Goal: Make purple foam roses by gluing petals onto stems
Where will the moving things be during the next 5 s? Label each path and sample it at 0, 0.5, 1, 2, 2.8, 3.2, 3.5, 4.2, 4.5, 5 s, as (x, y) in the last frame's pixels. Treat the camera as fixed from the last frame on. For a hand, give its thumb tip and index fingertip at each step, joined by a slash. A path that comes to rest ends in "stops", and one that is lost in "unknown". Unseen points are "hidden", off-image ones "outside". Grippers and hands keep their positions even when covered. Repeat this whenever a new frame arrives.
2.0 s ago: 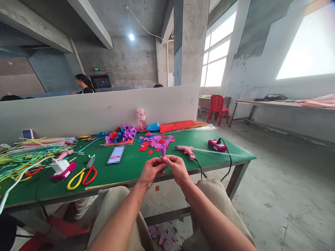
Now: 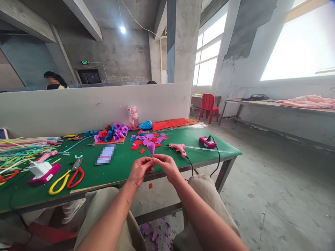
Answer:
purple foam rose on wire stem: (152, 149) (153, 149) (146, 153) (122, 129) hidden hidden hidden (146, 146) stops
purple foam petal: hidden hidden hidden hidden hidden (152, 143) (153, 143) (153, 150) (151, 154) (146, 157)
left hand: (156, 160)/(155, 161) (156, 161)/(156, 161) (151, 157)/(151, 157) (138, 134)/(136, 135) (145, 142)/(145, 144) (144, 140)/(142, 143) (144, 139)/(142, 142) (149, 147)/(150, 148) (150, 149)/(150, 152) (147, 153)/(145, 156)
right hand: (153, 158)/(151, 156) (152, 157)/(151, 159) (154, 160)/(151, 155) (158, 146)/(156, 149) (152, 150)/(149, 153) (153, 146)/(151, 150) (156, 144)/(153, 148) (152, 149)/(150, 148) (149, 153)/(148, 148) (184, 142)/(186, 147)

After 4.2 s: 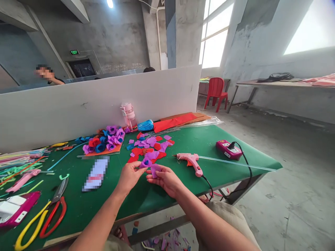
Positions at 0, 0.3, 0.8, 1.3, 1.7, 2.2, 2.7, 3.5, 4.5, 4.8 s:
purple foam petal: (155, 170) (153, 176) (146, 180) (145, 181) (142, 184) stops
pink hot glue gun: (190, 160) (190, 160) (190, 160) (191, 160) (184, 158) (171, 169) (158, 178) (153, 179) stops
left hand: (149, 168)/(150, 166) (151, 171)/(151, 172) (147, 175)/(145, 177) (147, 178)/(143, 178) (144, 180)/(142, 179) (142, 180)/(143, 181) stops
right hand: (153, 170)/(151, 167) (149, 176)/(148, 165) (199, 158)/(200, 161) (193, 167)/(197, 170) (184, 163)/(181, 165) (169, 177)/(173, 183) (155, 187)/(161, 191) (151, 188)/(156, 193) stops

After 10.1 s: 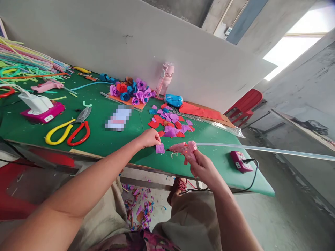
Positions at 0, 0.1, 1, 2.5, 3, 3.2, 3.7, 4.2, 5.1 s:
purple foam rose on wire stem: (169, 131) (169, 131) (169, 131) (195, 121) (194, 122) (197, 121) (205, 123) (204, 124) (203, 122)
purple foam petal: (160, 149) (160, 148) (164, 142) (193, 125) (191, 123) (189, 123) (189, 125) stops
pink hot glue gun: (185, 149) (188, 148) (201, 150) stops
left hand: (160, 144)/(160, 145) (161, 144)/(160, 145) (168, 137)/(163, 138) (173, 132)/(171, 134) (176, 136)/(172, 137) (177, 136)/(173, 138) (179, 138)/(175, 140) stops
right hand: (186, 154)/(185, 160) (190, 153)/(187, 159) (202, 141)/(202, 146) (198, 126)/(191, 128) (195, 126)/(187, 128) (194, 126)/(186, 127) (193, 127)/(184, 130) (191, 127)/(183, 129) (192, 127)/(183, 132)

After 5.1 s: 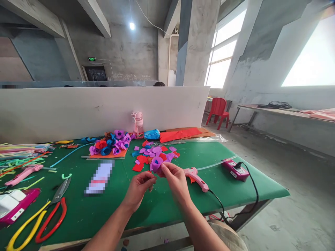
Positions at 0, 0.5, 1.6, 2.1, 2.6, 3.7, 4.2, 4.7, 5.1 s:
purple foam rose on wire stem: (156, 164) (156, 164) (156, 160) (150, 165) (150, 164) (145, 162) (139, 161) (131, 162) (130, 164)
purple foam petal: (159, 164) (158, 164) (157, 160) (151, 165) (150, 164) (146, 162) (139, 161) (132, 162) (130, 164)
pink hot glue gun: (194, 176) (194, 176) (194, 176) (194, 176) (194, 176) (194, 176) (191, 175) (178, 148) (164, 161)
left hand: (157, 178)/(155, 182) (157, 178)/(155, 181) (153, 174)/(155, 174) (147, 171)/(148, 174) (141, 167)/(144, 168) (146, 170)/(145, 167) (140, 169)/(139, 167) (132, 169)/(133, 166) (131, 169)/(131, 167)
right hand: (162, 164)/(158, 172) (160, 165)/(156, 171) (155, 170)/(157, 165) (151, 175)/(151, 170) (151, 173)/(151, 170) (161, 168)/(163, 164) (199, 183)/(203, 184) (172, 162)/(171, 159) (162, 170)/(159, 171)

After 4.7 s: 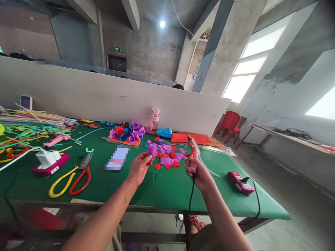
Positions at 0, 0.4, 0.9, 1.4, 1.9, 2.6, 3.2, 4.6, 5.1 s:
pink hot glue gun: (194, 149) (179, 156) (174, 160) (173, 160) (173, 160) (173, 160) (173, 160) (168, 164) (167, 164)
left hand: (153, 156)/(152, 154) (151, 156)/(150, 155) (153, 157)/(152, 156) (154, 158)/(153, 157) (155, 158)/(153, 157) (155, 158)/(154, 157) (155, 158)/(154, 157) (156, 163)/(153, 160) (156, 164)/(153, 162)
right hand: (189, 159)/(187, 156) (180, 163)/(176, 164) (175, 168)/(174, 166) (175, 169)/(172, 165) (175, 169)/(172, 167) (175, 169)/(173, 167) (175, 169)/(173, 166) (170, 173)/(168, 171) (169, 173)/(167, 168)

